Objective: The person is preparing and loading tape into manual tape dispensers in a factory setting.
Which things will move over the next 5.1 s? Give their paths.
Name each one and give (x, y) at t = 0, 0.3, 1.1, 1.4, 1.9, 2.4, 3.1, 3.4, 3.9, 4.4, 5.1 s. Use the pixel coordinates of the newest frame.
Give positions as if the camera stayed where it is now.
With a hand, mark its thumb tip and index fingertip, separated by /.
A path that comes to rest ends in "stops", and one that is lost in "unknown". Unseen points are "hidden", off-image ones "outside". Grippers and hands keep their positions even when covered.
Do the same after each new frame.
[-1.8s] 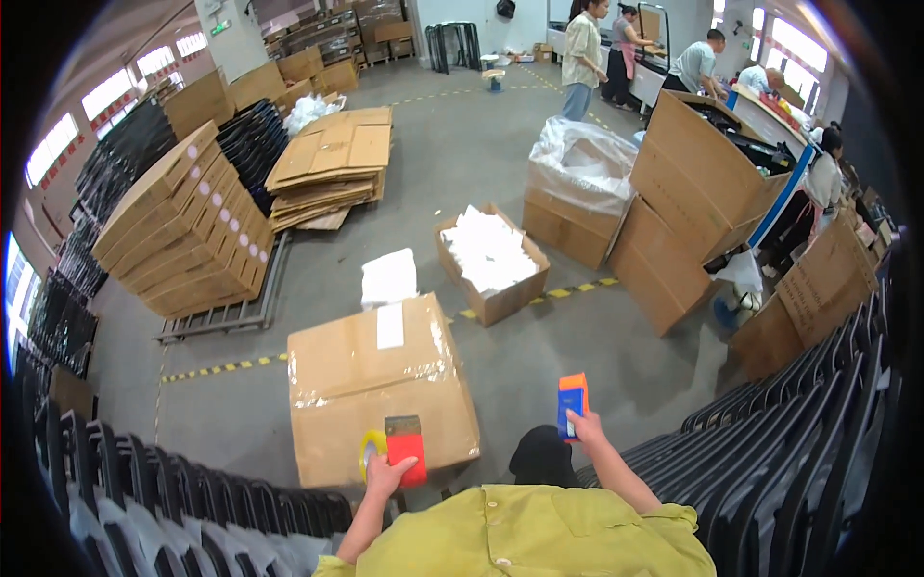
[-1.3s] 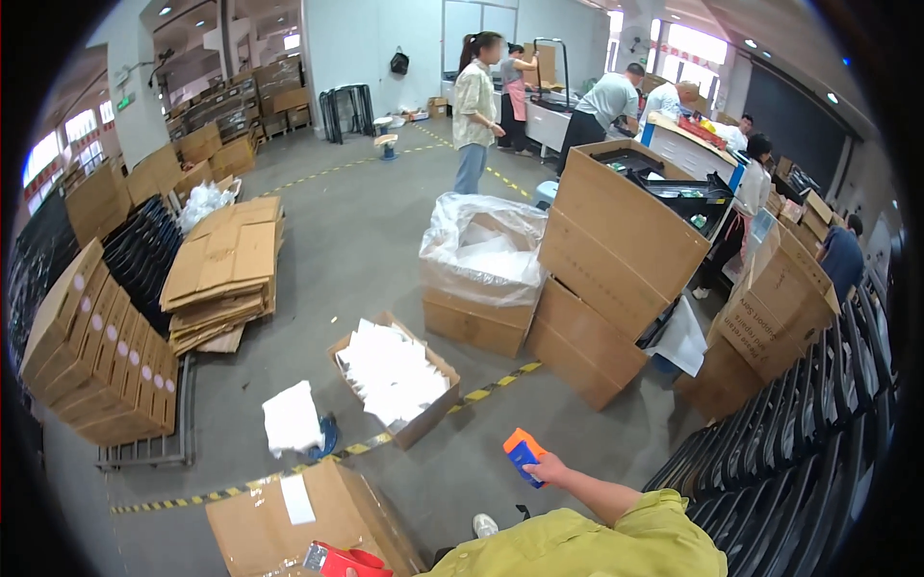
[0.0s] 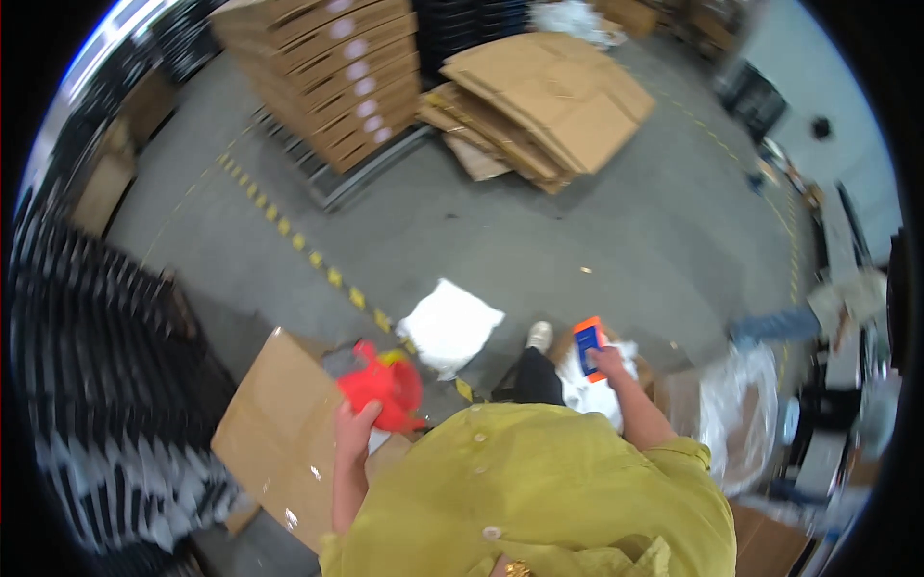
red tape dispenser: (381, 389) (494, 185) (671, 95) (710, 116) (759, 124) (793, 152) (823, 199) (830, 213) (837, 211) (850, 242) (873, 257)
blue and orange tape dispenser: (591, 348) (642, 187) (647, 94) (681, 108) (738, 115) (776, 136) (804, 158) (816, 171) (829, 184) (841, 205) (852, 226)
yellow tape roll: hidden hidden hidden (713, 116) (758, 126) (788, 150) (812, 172) (824, 184) (835, 195) (846, 218) (856, 238)
left hand: (377, 401)/(374, 385) (491, 203)/(489, 197) (665, 99)/(663, 102) (703, 118)/(704, 119) (752, 128)/(751, 130) (788, 153)/(788, 155) (812, 172)/(812, 174) (823, 183)/(822, 186) (834, 194)/(834, 196) (846, 215)/(844, 216) (856, 237)/(854, 236)
right hand: (588, 349)/(593, 354) (663, 213)/(652, 211) (664, 102)/(652, 106) (724, 137)/(719, 143) (759, 131)/(761, 133) (791, 151)/(791, 156) (821, 198)/(821, 201) (828, 211)/(828, 215) (835, 210)/(835, 214) (850, 240)/(849, 244) (872, 255)/(872, 258)

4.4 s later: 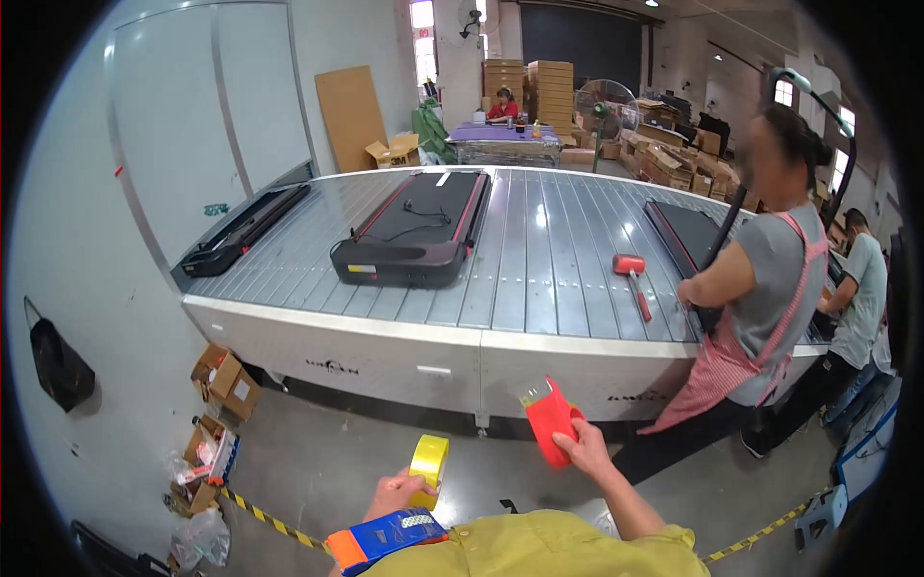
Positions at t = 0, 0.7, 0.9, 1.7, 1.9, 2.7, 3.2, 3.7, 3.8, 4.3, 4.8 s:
red tape dispenser: (553, 424) (527, 194) (548, 159) (552, 192) (554, 244) (551, 281) (543, 286) stops
blue and orange tape dispenser: (385, 538) (381, 332) (398, 312) (438, 289) (434, 289) (439, 277) (435, 279) (438, 270) (436, 278) (562, 280) (550, 283)
yellow tape roll: (429, 469) (430, 296) (446, 278) (481, 271) (480, 273) (484, 266) (485, 266) (489, 286) (490, 286) (469, 301) (470, 294)
left hand: (421, 479)/(431, 491) (420, 296)/(427, 317) (437, 280)/(443, 299) (468, 272)/(471, 283) (465, 274)/(469, 285) (471, 269)/(474, 279) (472, 267)/(480, 275) (473, 278)/(485, 283) (477, 278)/(488, 282) (472, 327)/(488, 308) (548, 298)/(555, 286)
right hand: (555, 437)/(562, 431) (525, 201)/(535, 198) (548, 165)/(557, 162) (552, 200)/(561, 198) (550, 255)/(558, 252) (548, 293)/(555, 290) (508, 284)/(512, 281) (455, 284)/(465, 271) (457, 292)/(462, 279) (569, 291)/(568, 289) (551, 304)/(575, 294)

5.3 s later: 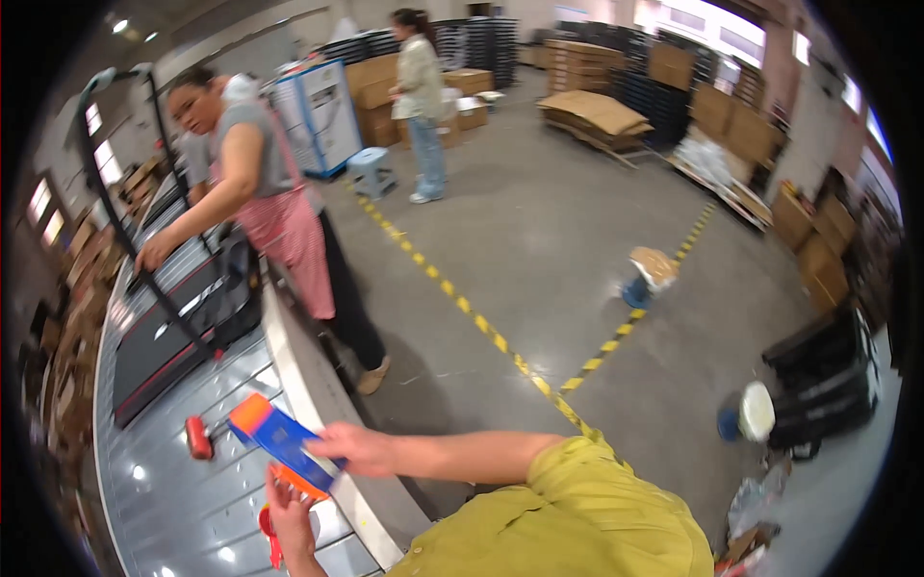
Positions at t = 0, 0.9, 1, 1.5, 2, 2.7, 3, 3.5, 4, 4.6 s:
red tape dispenser: (271, 531) (271, 531) (271, 531) (271, 531) (271, 531) (271, 531) (291, 543) (269, 526) (268, 520) (271, 482)
blue and orange tape dispenser: (286, 446) (301, 434) (300, 453) (287, 520) (323, 493) outside (346, 566) (341, 549) stops
left hand: (298, 490)/(272, 466) (215, 480)/(188, 450) (212, 484)/(191, 449) (223, 549)/(234, 543) outside outside (358, 568)/(354, 573) (352, 544)/(339, 542) (352, 539)/(327, 541) (391, 571)/outside
right hand: (307, 445)/(294, 455) (341, 473)/(324, 453) (343, 490)/(328, 471) (324, 506)/(303, 510) (344, 506)/(339, 501) outside/(353, 573) (311, 535)/(296, 529) (287, 517)/(283, 507) (285, 511)/(271, 504) (292, 482)/(279, 471)

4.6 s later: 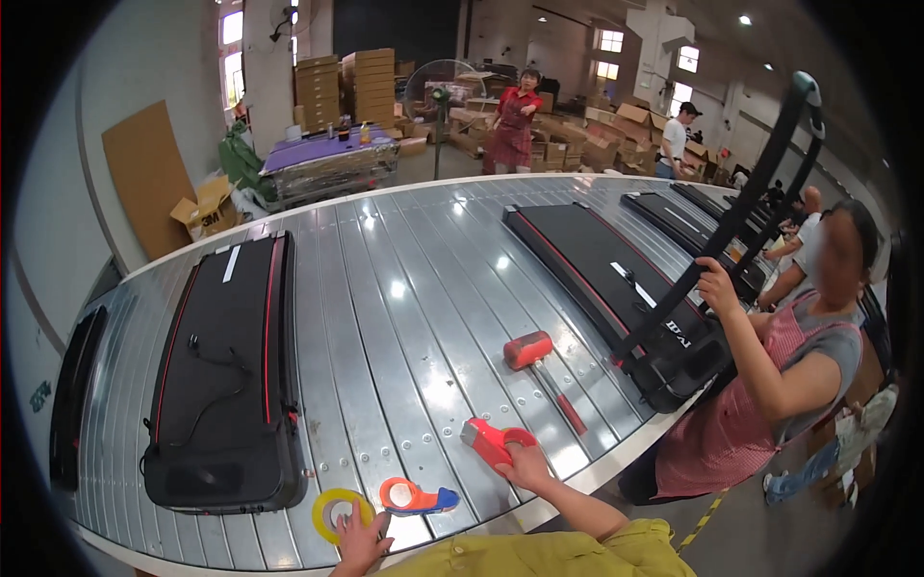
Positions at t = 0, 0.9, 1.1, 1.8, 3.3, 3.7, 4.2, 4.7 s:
red tape dispenser: (497, 444) (490, 453) (504, 436) (525, 403) (575, 473) (612, 495) (644, 504) (589, 576)
blue and orange tape dispenser: (417, 499) (437, 484) (432, 491) (370, 514) (431, 528) (518, 554) outside outside
yellow tape roll: (342, 515) (379, 508) (377, 509) (458, 549) outside outside outside outside
left hand: (391, 543)/(379, 514) (423, 508)/(420, 496) (414, 506)/(407, 499) (414, 538)/(402, 527) (464, 567)/(463, 556) outside/(542, 573) outside outside
right hand: (498, 467)/(509, 452) (492, 476)/(504, 461) (517, 441)/(517, 437) (555, 406)/(545, 404) (601, 486)/(592, 479) (648, 506)/(638, 500) (678, 511)/(668, 509) outside

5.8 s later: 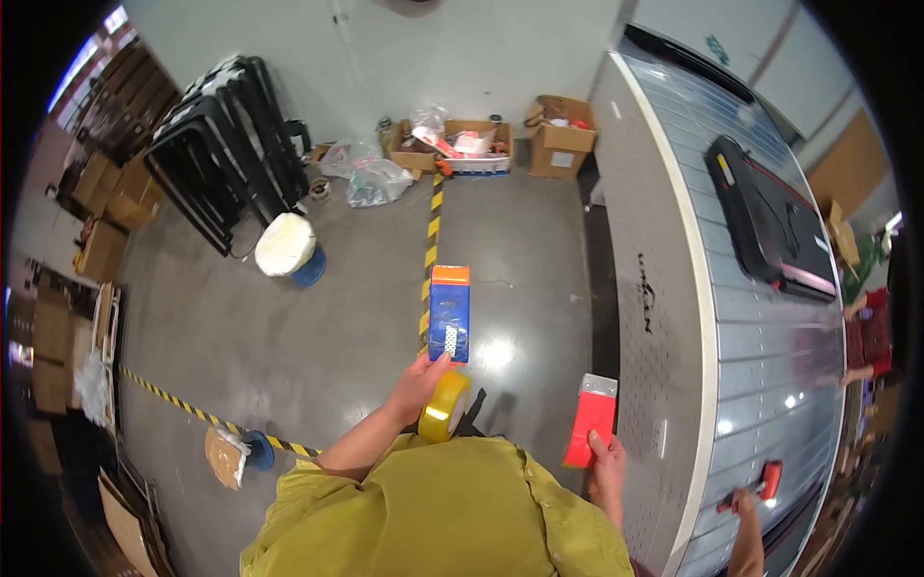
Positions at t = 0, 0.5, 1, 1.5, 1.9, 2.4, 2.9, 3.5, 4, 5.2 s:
red tape dispenser: (592, 423) (641, 315) (599, 367) (581, 516) outside (737, 569) (776, 557) (749, 565) (757, 507) (818, 398)
blue and orange tape dispenser: (449, 313) (390, 223) (435, 204) (576, 271) (662, 350) (725, 384) (740, 411) (730, 424) (732, 358) (737, 213)
yellow tape roll: (445, 405) (380, 291) (408, 269) (508, 314) (580, 364) (660, 391) (681, 421) (665, 444) (670, 401) hidden
left hand: (447, 356)/(457, 358) (388, 251)/(395, 258) (422, 232)/(428, 243) (546, 284)/(544, 292) (633, 345)/(625, 353) (707, 375)/(698, 383) (721, 407)/(711, 416) (702, 435)/(698, 437) (700, 386)/(701, 379) (734, 252)/(718, 258)
right hand: (595, 433)/(594, 427) (652, 320)/(650, 319) (606, 373)/(607, 375) (572, 514)/(578, 516) outside (727, 566)/(724, 569) (747, 554)/(761, 563) (715, 566)/(734, 573) (738, 504)/(743, 515) (805, 395)/(814, 396)

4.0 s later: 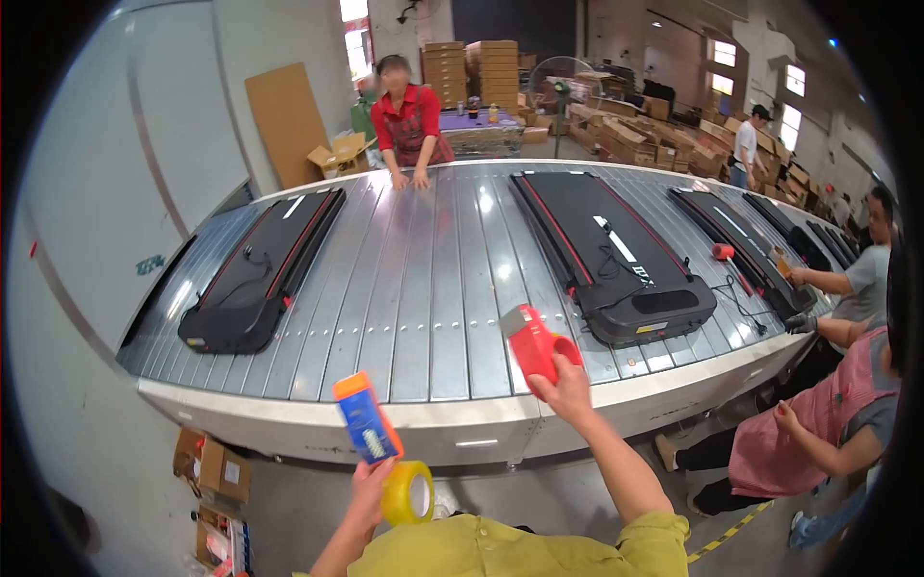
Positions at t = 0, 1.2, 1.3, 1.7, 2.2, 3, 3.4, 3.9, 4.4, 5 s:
red tape dispenser: (539, 348) (454, 220) (453, 225) (453, 225) (453, 225) hidden hidden hidden hidden hidden
blue and orange tape dispenser: (367, 418) (239, 385) (245, 392) (330, 350) (474, 428) outside hidden hidden hidden hidden
yellow tape roll: (407, 493) hidden hidden (357, 404) (425, 496) outside hidden hidden hidden hidden
left hand: (392, 462)/(388, 454) (268, 407)/(279, 416) (273, 412)/(284, 422) (338, 382)/(340, 378) (446, 476)/(457, 466) outside unknown
right hand: (532, 378)/(549, 359) (450, 238)/(452, 226) (426, 278)/(427, 277) (386, 379)/(385, 369) (452, 457)/(451, 448) outside unknown

